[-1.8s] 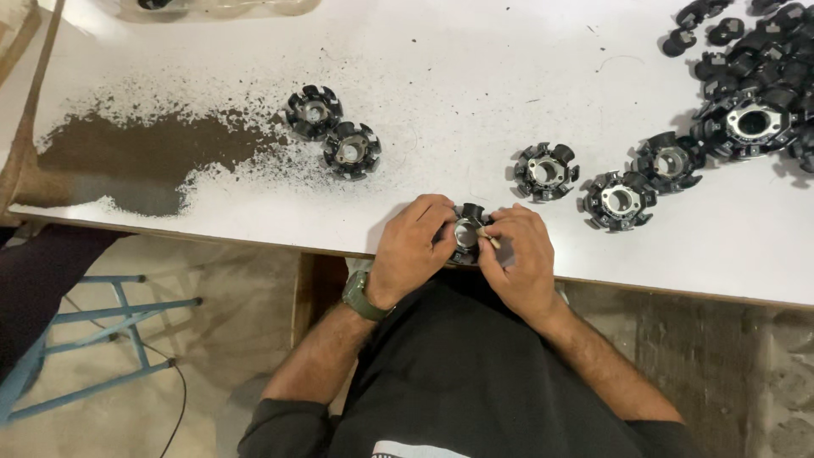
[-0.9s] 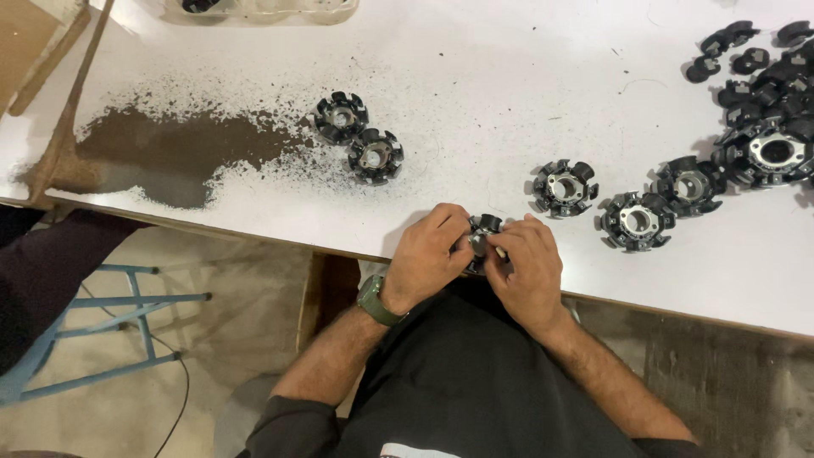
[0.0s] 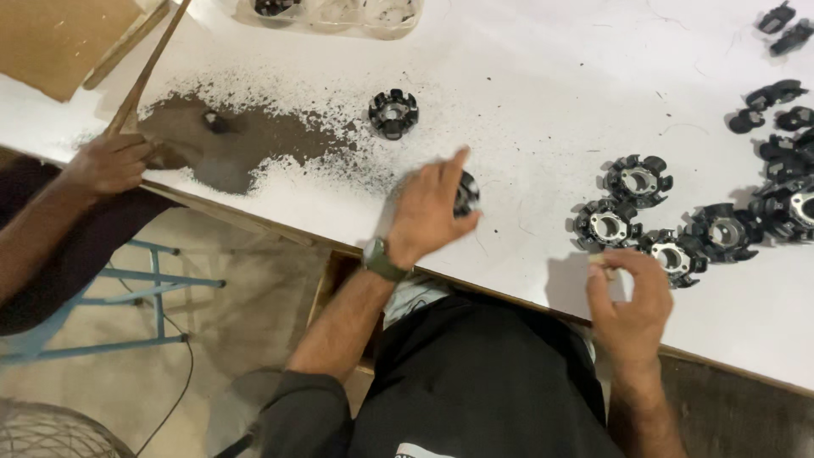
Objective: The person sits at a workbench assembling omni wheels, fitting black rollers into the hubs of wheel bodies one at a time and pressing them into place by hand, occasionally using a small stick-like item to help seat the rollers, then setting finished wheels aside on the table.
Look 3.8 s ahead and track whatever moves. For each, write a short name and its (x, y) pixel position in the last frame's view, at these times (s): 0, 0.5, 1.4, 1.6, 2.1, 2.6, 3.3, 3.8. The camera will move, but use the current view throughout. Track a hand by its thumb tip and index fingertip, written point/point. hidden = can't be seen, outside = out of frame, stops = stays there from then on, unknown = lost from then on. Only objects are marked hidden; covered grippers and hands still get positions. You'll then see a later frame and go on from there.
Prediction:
black wheel with metal hub: (455, 193) (500, 253) (498, 258) stops
small blade with taped handle: (600, 262) (545, 256) (524, 274) (522, 273) (524, 273) (520, 272) (533, 267) (530, 264)
left hand: (473, 216)/(460, 151) (505, 268)/(507, 243) (494, 254)/(496, 245) (497, 265)/(498, 257) (497, 259)/(489, 261) (496, 257)/(490, 259) (494, 254)/(487, 240) (491, 258)/(496, 246)
right hand: (597, 264)/(608, 260) (543, 264)/(553, 256) (514, 272)/(522, 260) (515, 272)/(520, 260) (517, 273)/(522, 261) (513, 272)/(518, 261) (522, 263)/(529, 255) (521, 263)/(528, 254)

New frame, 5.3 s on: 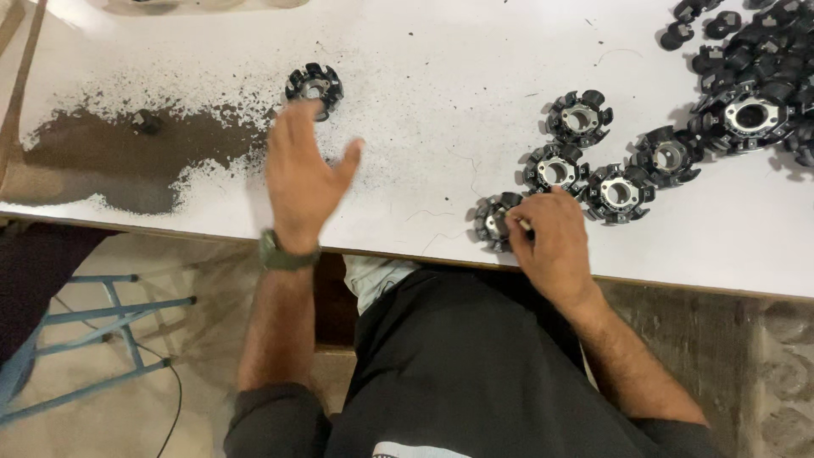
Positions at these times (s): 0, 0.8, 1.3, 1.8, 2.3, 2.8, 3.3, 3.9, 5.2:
black wheel with metal hub: (500, 221) (543, 172) stops
black wheel with metal hub: (313, 90) (465, 216) (468, 223) (457, 222) (457, 225) (460, 225) (456, 227) stops
small blade with taped handle: (523, 224) (518, 223) (500, 212) (488, 218) (484, 235) (483, 233) stops
left hand: (361, 139)/(317, 106) (472, 253)/(456, 187) (457, 229)/(450, 224) (446, 242)/(445, 216) (455, 227)/(453, 215) (460, 227)/(454, 223) (453, 225)/(445, 227) (450, 227)/(448, 218) (445, 227)/(439, 231)
right hand: (511, 222)/(515, 215) (522, 233)/(529, 223) (497, 219)/(502, 209) (486, 226)/(492, 213) (477, 235)/(480, 222) (476, 232)/(479, 222) (472, 234)/(476, 224) stops

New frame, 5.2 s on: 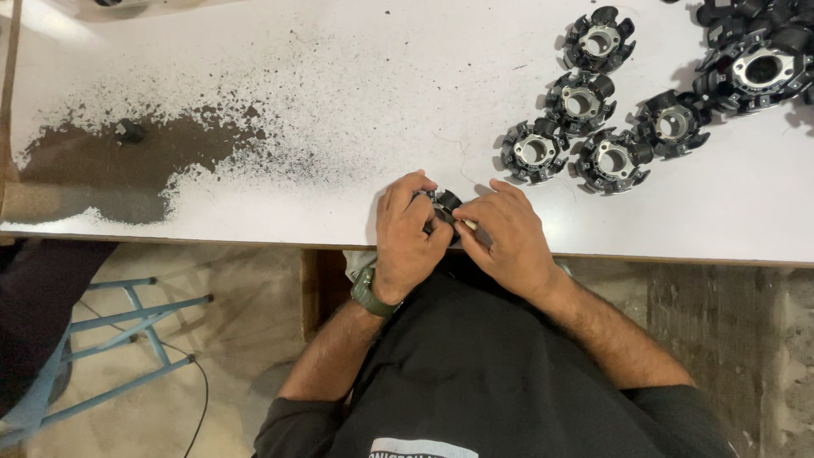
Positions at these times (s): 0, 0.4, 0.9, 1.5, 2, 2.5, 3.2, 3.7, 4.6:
black wheel with metal hub: (534, 150) (534, 150) (534, 150) (534, 150) (534, 150) (534, 150) (534, 150) (534, 150) (555, 144)
small blade with taped handle: (468, 224) (458, 219) (475, 214) (476, 214) (471, 212) (475, 210) (467, 222) (457, 221) (576, 217)
left hand: (435, 216)/(428, 221) (434, 218)/(427, 223) (423, 219)/(412, 209) (433, 210)/(431, 195) (431, 204)/(430, 197) (439, 212)/(436, 203) (428, 220)/(426, 214) (427, 223)/(424, 216) (563, 177)/(573, 93)
right hand: (460, 224)/(461, 214) (456, 227)/(452, 215) (466, 215)/(469, 207) (466, 215)/(468, 204) (467, 213)/(469, 203) (466, 213)/(467, 200) (462, 226)/(460, 213) (458, 227)/(454, 216) (582, 195)/(609, 169)

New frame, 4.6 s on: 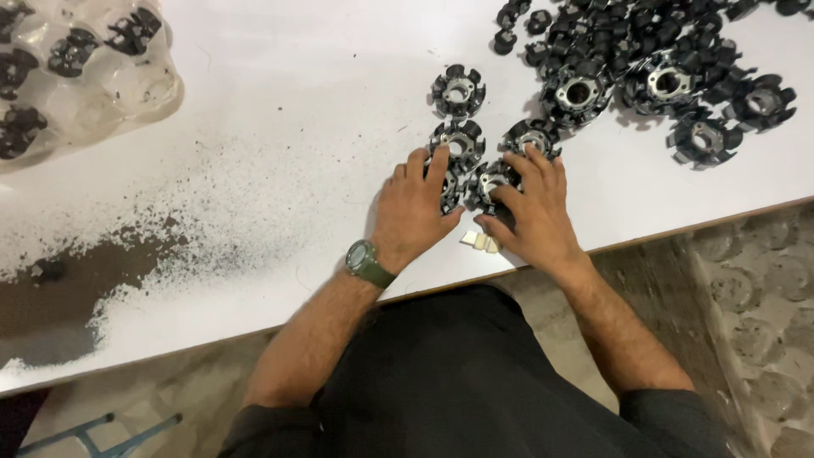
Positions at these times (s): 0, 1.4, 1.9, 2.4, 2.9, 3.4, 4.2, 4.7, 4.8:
black wheel with metal hub: hidden (441, 178) (618, 124) (643, 38) (643, 38) hidden hidden hidden hidden
black wheel with metal hub: (495, 187) (539, 185) (688, 131) (727, 59) hidden hidden hidden hidden hidden
small blade with taped handle: (481, 240) (481, 240) (481, 240) (481, 240) (410, 295) (245, 454) (365, 217) (421, 213) (442, 219)
small black roller piece: (48, 270) (48, 270) (48, 270) (48, 270) (48, 270) (48, 270) (42, 276) (371, 245) (398, 247)
left hand: (460, 211)/(442, 143) (460, 217)/(445, 137) (630, 169)/(672, 68) (549, 186)/(551, 163) (425, 302)/(411, 289) (251, 457)/(234, 452) (31, 250)/outside (371, 267)/(386, 239) (396, 270)/(408, 240)
right hand: (482, 222)/(495, 195) (524, 220)/(544, 200) (636, 158)/(679, 132) (644, 124)/(681, 95) (443, 140)/(471, 70) (292, 444)/(255, 405) (392, 207)/(396, 192) (421, 220)/(422, 210) (448, 231)/(442, 225)

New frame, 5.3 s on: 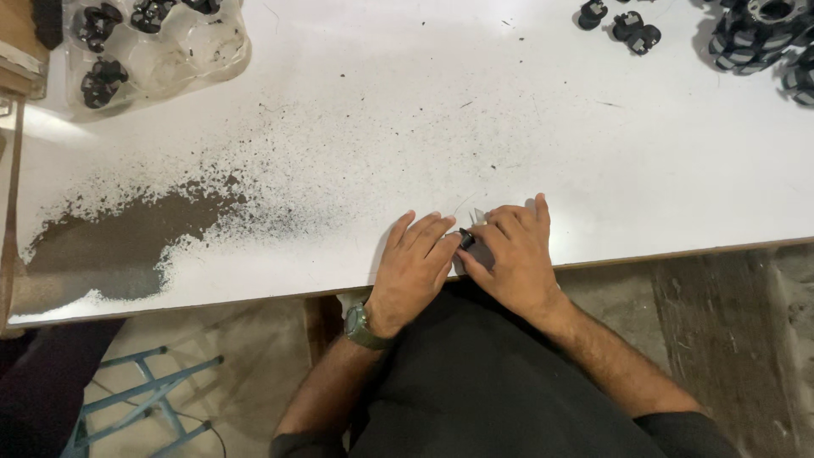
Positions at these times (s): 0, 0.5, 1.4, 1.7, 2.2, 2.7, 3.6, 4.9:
small blade with taped handle: (480, 219) (482, 247) (475, 261) (476, 262) (469, 259) (474, 251) (478, 222) (476, 226)
left hand: (448, 257)/(455, 238) (452, 256)/(445, 245) (457, 251)/(454, 249) (447, 252)/(446, 245) (448, 254)/(448, 247) (445, 251)/(442, 244) (439, 258)/(441, 248) (438, 259)/(438, 251)
right hand: (464, 257)/(472, 228) (480, 255)/(480, 242) (468, 263)/(470, 255) (471, 262)/(472, 256) (469, 264)/(468, 262) (476, 258)/(465, 248) (462, 259)/(471, 238) (458, 263)/(470, 239)

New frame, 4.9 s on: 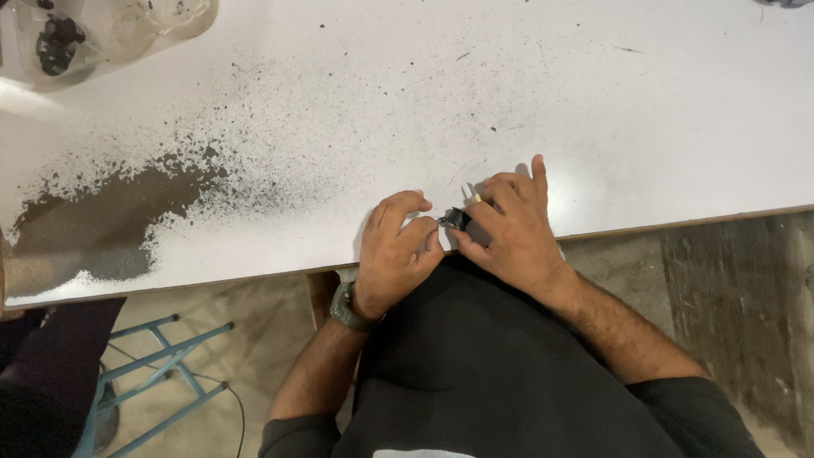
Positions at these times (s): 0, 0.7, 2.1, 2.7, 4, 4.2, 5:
small blade with taped handle: (473, 196) (467, 202) (479, 249) (507, 204) (490, 197) (462, 194) (486, 200)
small black roller piece: (454, 219) (457, 226) (459, 222) (491, 177) hidden hidden hidden
small black roller piece: hidden hidden hidden hidden (395, 216) (442, 222) (459, 220)
left hand: (432, 233)/(432, 225) (448, 229)/(444, 221) (441, 235)/(437, 230) (452, 244)/(450, 240) (401, 227)/(389, 206) (440, 239)/(443, 198) (451, 236)/(448, 225)
right hand: (455, 236)/(467, 211) (458, 242)/(465, 217) (471, 247)/(470, 238) (496, 196)/(499, 195) (498, 219)/(483, 212) (458, 243)/(454, 209) (469, 239)/(478, 215)

